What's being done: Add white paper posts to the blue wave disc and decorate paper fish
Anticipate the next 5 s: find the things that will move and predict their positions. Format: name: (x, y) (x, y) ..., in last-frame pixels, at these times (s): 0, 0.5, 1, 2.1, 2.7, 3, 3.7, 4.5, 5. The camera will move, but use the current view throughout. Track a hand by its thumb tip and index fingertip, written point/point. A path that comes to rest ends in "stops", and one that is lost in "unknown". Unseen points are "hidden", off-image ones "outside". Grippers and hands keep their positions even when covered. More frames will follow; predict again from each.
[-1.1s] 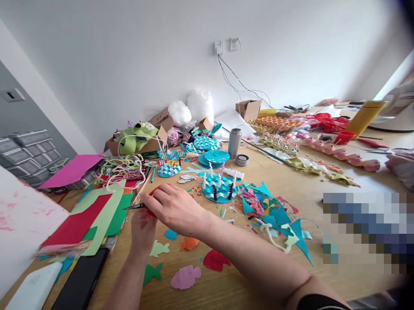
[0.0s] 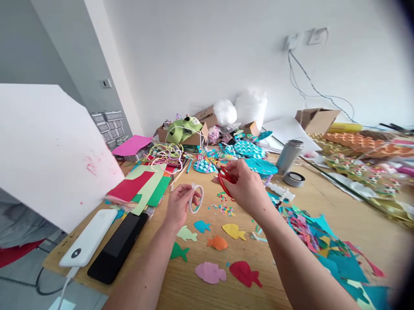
white tape roll: (196, 198) (190, 201) (191, 202) (192, 203) (193, 203) (193, 203) (193, 203) (189, 197) (184, 188)
red-handled scissors: (224, 178) (206, 201) (208, 204) (207, 206) (208, 206) (207, 205) (206, 206) (208, 197) (198, 208)
left hand: (196, 189)/(192, 189) (193, 188)/(191, 192) (196, 190)/(193, 193) (196, 191)/(194, 194) (197, 192)/(195, 195) (197, 192)/(195, 195) (196, 191)/(194, 194) (193, 188)/(187, 187) (194, 193)/(185, 184)
right hand: (215, 178)/(224, 171) (205, 200)/(214, 200) (202, 204)/(213, 204) (201, 206)/(212, 206) (201, 207)/(212, 208) (200, 206)/(213, 207) (200, 206)/(213, 206) (213, 193)/(219, 193) (209, 202)/(213, 201)

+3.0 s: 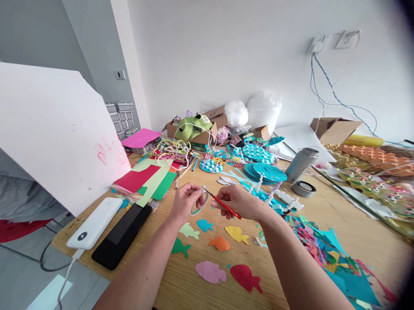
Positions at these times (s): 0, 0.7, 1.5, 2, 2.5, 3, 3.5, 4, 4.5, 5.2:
white tape roll: (200, 201) (200, 201) (196, 194) (192, 185) (190, 182) (196, 189) (209, 198) (210, 200) (207, 194) (203, 191)
red-handled scissors: (223, 204) (222, 204) (221, 196) (208, 206) (224, 222) (297, 304) outside stops
small white tape piece: hidden hidden hidden (200, 192) (198, 190) (206, 193) (218, 209) (218, 208) (234, 216) (236, 233)
left hand: (204, 190)/(202, 193) (204, 189)/(201, 192) (201, 186)/(195, 184) (201, 191)/(192, 181) (200, 191)/(191, 180) (206, 195)/(197, 181) (219, 213)/(212, 193) (220, 213)/(213, 196) (217, 209)/(209, 191) (212, 203)/(205, 187)
right hand: (208, 205)/(220, 207) (207, 204)/(220, 206) (221, 193)/(226, 194) (216, 202)/(219, 201) (228, 216)/(229, 214) (296, 289)/(301, 297) (238, 216)/(235, 219) (225, 209)/(224, 213) (235, 218)/(236, 224) (236, 234)/(239, 240)

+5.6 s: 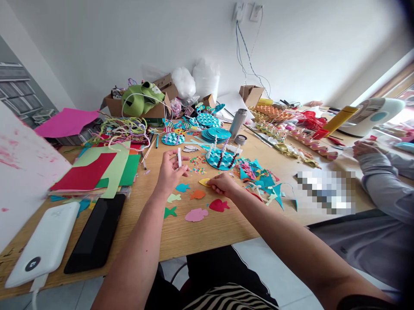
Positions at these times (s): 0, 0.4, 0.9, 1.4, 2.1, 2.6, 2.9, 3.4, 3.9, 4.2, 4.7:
white tape roll: (179, 158) (198, 163) (187, 166) (187, 167) (185, 168) (185, 167) (186, 168) (186, 168) (186, 169) (186, 167) (185, 162)
red-handled scissors: (255, 195) (255, 195) (255, 195) (255, 195) (255, 195) (255, 195) (255, 195) (255, 195) (255, 195) (255, 195) (263, 202)
left hand: (190, 166)/(179, 154) (207, 172)/(198, 160) (201, 179)/(201, 164) (200, 180)/(201, 165) (199, 179)/(198, 165) (199, 177)/(198, 165) (199, 177)/(199, 165) (199, 176)/(199, 164) (199, 176)/(199, 164) (199, 176)/(199, 164) (201, 171)/(199, 159)

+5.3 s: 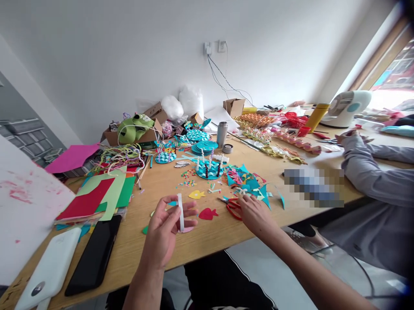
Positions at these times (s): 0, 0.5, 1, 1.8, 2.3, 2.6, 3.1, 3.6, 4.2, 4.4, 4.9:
white tape roll: (180, 213) (196, 236) (195, 235) (201, 237) (193, 234) stops
red-handled scissors: (233, 206) (237, 204) (233, 213) (222, 234) (226, 242) (223, 247) (226, 246) (224, 245) (223, 244) (222, 243) (222, 240)
left hand: (183, 207)/(178, 199) (199, 224)/(196, 220) (198, 222)/(196, 223) (208, 229)/(203, 228) (196, 226)/(195, 231) stops

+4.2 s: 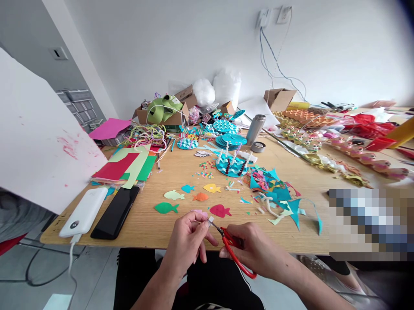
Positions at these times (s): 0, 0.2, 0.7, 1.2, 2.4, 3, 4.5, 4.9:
white tape roll: (205, 228) (205, 228) (204, 228) (190, 213) (190, 204) (189, 205) stops
red-handled scissors: (232, 247) (232, 245) (232, 242) (234, 234) (259, 229) stops
small white tape piece: hidden hidden hidden (205, 214) (204, 213) (204, 212) (221, 209) (221, 209)
left hand: (210, 218)/(207, 224) (210, 219)/(207, 224) (210, 219)/(207, 224) (206, 213)/(196, 208) (204, 207)/(192, 195) (203, 207)/(188, 195) (199, 220)/(205, 200) (202, 220)/(206, 201)
right hand: (218, 250)/(239, 251) (218, 249)/(240, 251) (217, 243)/(236, 250) (226, 231)/(237, 237) (261, 226)/(262, 226) (206, 212)/(207, 218) (223, 210)/(224, 213) (223, 210)/(223, 213)

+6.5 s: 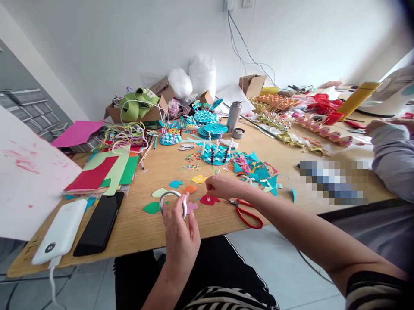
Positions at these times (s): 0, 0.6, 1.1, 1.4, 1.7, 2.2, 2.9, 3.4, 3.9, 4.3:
white tape roll: (173, 204) (173, 203) (176, 203) (178, 203) (175, 205) (178, 207) (189, 208) (188, 212) (192, 224) (184, 223)
red-handled scissors: (246, 212) (245, 211) (248, 213) (243, 234) (234, 245) (230, 250) (241, 220) (220, 225) (217, 224) (225, 244)
right hand: (211, 194)/(211, 194) (243, 206)/(240, 201) (246, 208)/(236, 196) (243, 225)/(221, 207) (236, 220)/(206, 227) (222, 233)/(199, 229) (218, 206)/(218, 181) (209, 210)/(200, 189) (202, 214)/(199, 193) (210, 246)/(201, 222)

